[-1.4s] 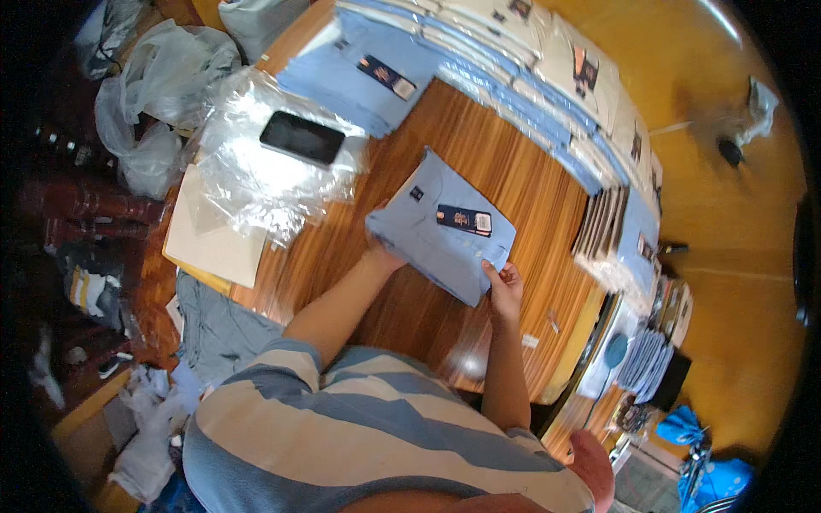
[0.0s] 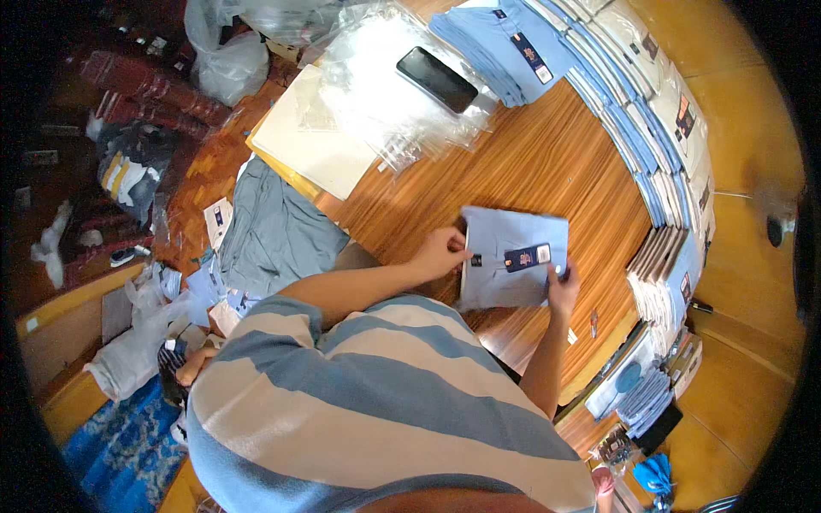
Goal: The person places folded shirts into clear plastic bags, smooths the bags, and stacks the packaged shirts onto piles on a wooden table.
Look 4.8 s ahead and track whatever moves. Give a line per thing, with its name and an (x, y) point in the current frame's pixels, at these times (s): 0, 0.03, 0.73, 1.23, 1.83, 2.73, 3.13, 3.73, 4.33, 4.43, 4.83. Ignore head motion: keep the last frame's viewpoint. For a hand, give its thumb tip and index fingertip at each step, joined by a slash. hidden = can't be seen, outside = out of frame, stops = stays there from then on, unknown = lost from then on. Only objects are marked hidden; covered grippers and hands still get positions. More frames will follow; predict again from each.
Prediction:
clear plastic bag: (400, 92) (400, 92) (385, 92) (436, 47) (526, 233) (583, 196) (561, 159) (549, 167) (530, 182) (530, 176) (510, 166)
left hand: (471, 250)/(466, 250) (467, 259)/(462, 260) (402, 141)/(403, 124) (432, 117)/(432, 92) (534, 237)/(521, 194) (548, 193)/(546, 189) (528, 165)/(520, 161) (512, 175)/(506, 170) (492, 183)/(483, 179) stops
right hand: (550, 263)/(561, 255) (551, 256)/(563, 246) (450, 95)/(451, 94) (517, 31)/(518, 29) (580, 304)/(578, 293) (587, 231)/(577, 227) (565, 221)/(566, 221) (555, 235)/(556, 235) (540, 250)/(540, 248) (538, 249)/(539, 246) (549, 226)/(549, 226)

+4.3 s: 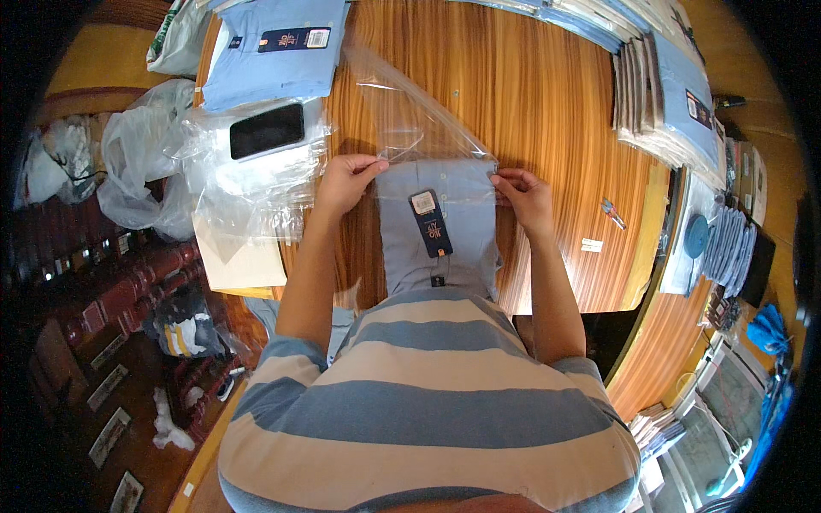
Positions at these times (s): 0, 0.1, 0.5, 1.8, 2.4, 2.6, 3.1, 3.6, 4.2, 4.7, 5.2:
folded light blue shirt with tag: (439, 228) (439, 228) (439, 228) (439, 228) (439, 228) (439, 228) (439, 228) (439, 228) (439, 228) (439, 228) (434, 190)
clear plastic bag: (423, 128) (418, 124) (390, 135) (421, 179) (422, 184) (423, 188) (453, 205) (452, 203) (450, 219) (448, 218) (434, 185)
left hand: (386, 166)/(381, 166) (384, 162)/(380, 161) (382, 161)/(379, 161) (384, 193)/(382, 187) (389, 196)/(384, 188) (390, 210)/(386, 204) (396, 230)/(388, 226) (393, 236)/(392, 225) (390, 304)/(389, 291) (392, 299)/(394, 287) (451, 264)/(451, 245)
right hand: (494, 179)/(497, 174) (491, 180)/(494, 173) (481, 150)/(487, 146) (500, 180)/(498, 186) (505, 190)/(509, 189) (506, 201)/(511, 201) (502, 236)/(507, 235) (501, 236)/(508, 228) (488, 299)/(496, 292) (492, 296)/(496, 284) (514, 235)/(513, 236)

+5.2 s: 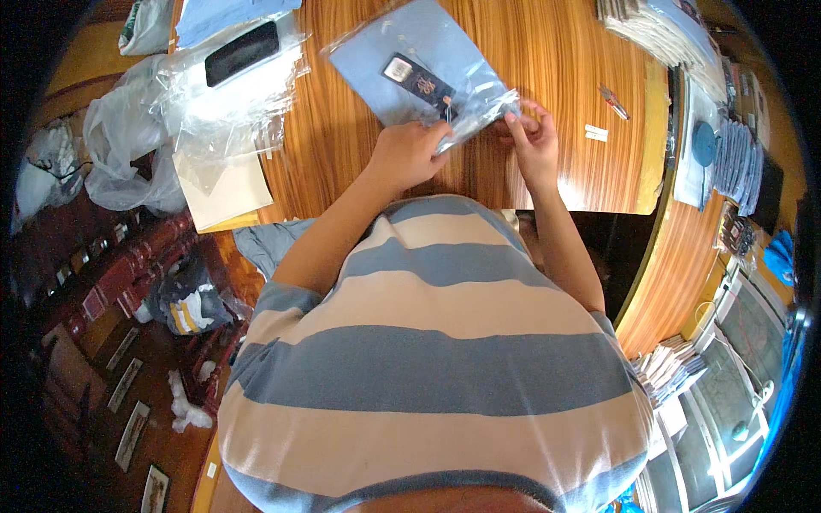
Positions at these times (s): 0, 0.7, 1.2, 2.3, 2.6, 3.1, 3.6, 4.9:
folded light blue shirt with tag: (418, 74) (389, 47) (391, 89) (424, 109) (460, 132) (419, 106) (438, 63) (444, 58)
clear plastic bag: (418, 74) (398, 51) (409, 98) (431, 122) (466, 143) (434, 110) (447, 81) (452, 78)
left hand: (447, 155)/(444, 135) (476, 123)/(480, 110) (443, 183)/(427, 117) (431, 183)/(457, 172) (408, 165)/(425, 141) (470, 114)/(456, 76) (465, 125)/(487, 92) (500, 115)/(530, 103)
right hand: (512, 120)/(511, 124) (432, 70)/(445, 79) (453, 103)/(452, 121) (484, 172)/(478, 176) (492, 204)/(531, 175) (480, 148)/(469, 152) (508, 159)/(507, 137) (511, 164)/(514, 148)

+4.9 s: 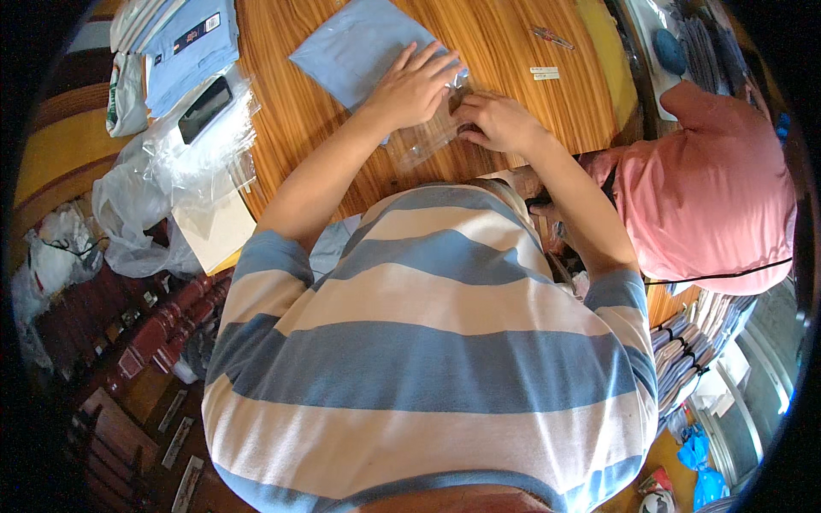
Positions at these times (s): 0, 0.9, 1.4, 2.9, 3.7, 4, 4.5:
folded light blue shirt with tag: (373, 58) (380, 61) (386, 68) (389, 83) (384, 96) (378, 79) (379, 77)
clear plastic bag: (382, 72) (390, 79) (400, 86) (399, 100) (384, 97) (379, 80) (379, 77)
left hand: (441, 89)/(465, 68) (443, 109)/(466, 89) (449, 110)/(471, 87) (436, 142)/(458, 112) (345, 151)/(352, 147) (316, 120)/(330, 118) (388, 164)/(369, 137)
right hand: (468, 133)/(466, 117) (461, 155)/(449, 140) (463, 179)/(451, 164) (477, 181)/(465, 135) (453, 113)/(460, 111) (433, 69)/(435, 76) (438, 67)/(440, 81)

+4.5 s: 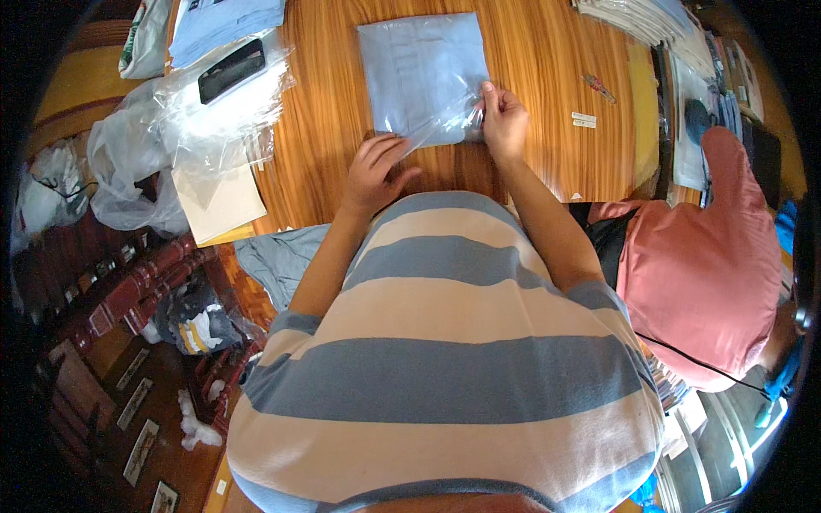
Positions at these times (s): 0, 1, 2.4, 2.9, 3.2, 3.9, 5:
folded light blue shirt with tag: (426, 80) (427, 71) (449, 70) (444, 79) (440, 79) (442, 76) (461, 93)
clear plastic bag: (426, 80) (427, 71) (449, 70) (444, 79) (440, 79) (442, 76) (461, 93)
left hand: (415, 170)/(403, 139) (377, 90)/(375, 91) (397, 76)/(412, 47) (460, 88)/(453, 48) (456, 92)/(449, 52) (452, 89)/(447, 49) (407, 99)/(411, 94)
right hand: (486, 84)/(482, 97) (490, 78)/(490, 91) (453, 117)/(458, 82) (434, 82)/(461, 36) (429, 91)/(457, 44) (431, 79)/(457, 41) (515, 114)/(518, 100)

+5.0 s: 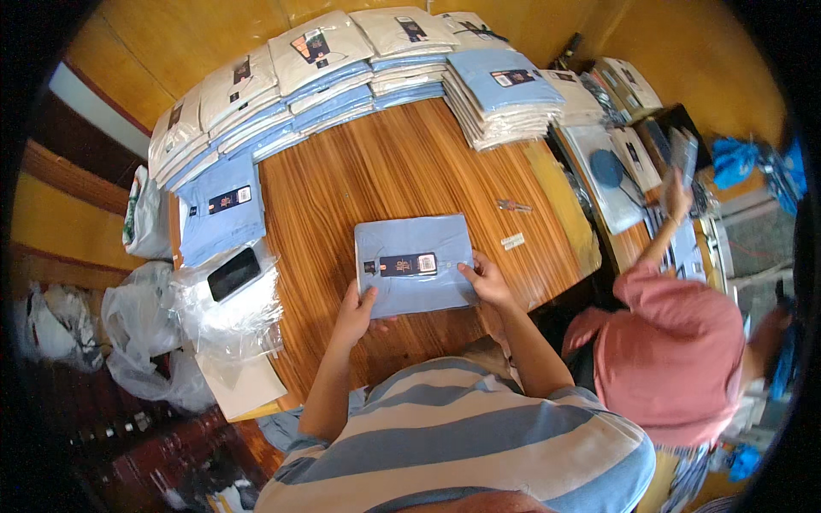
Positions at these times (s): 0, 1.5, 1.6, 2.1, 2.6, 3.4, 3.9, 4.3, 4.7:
folded light blue shirt with tag: (414, 264) (417, 140) stops
clear plastic bag: (414, 264) (417, 140) stops
folded light blue shirt with tag: (219, 208) (218, 213) (214, 216) (280, 234) (373, 296) (379, 294) (393, 301) (390, 289) (392, 287)
left hand: (374, 285)/(377, 279) (298, 241)/(306, 229) (282, 222)/(292, 207) (266, 240)/(274, 210) (358, 315)/(323, 303) (341, 321)/(325, 307) (358, 359)/(347, 337) (374, 352)/(370, 340) (376, 342)/(379, 344)
right hand: (460, 264)/(460, 251) (251, 180)/(259, 182) (248, 182)/(257, 182) (354, 209)/(358, 203) (418, 285)/(414, 262) (410, 259)/(405, 231) (451, 321)/(449, 295) (456, 325)/(453, 318) (460, 308)/(462, 305)

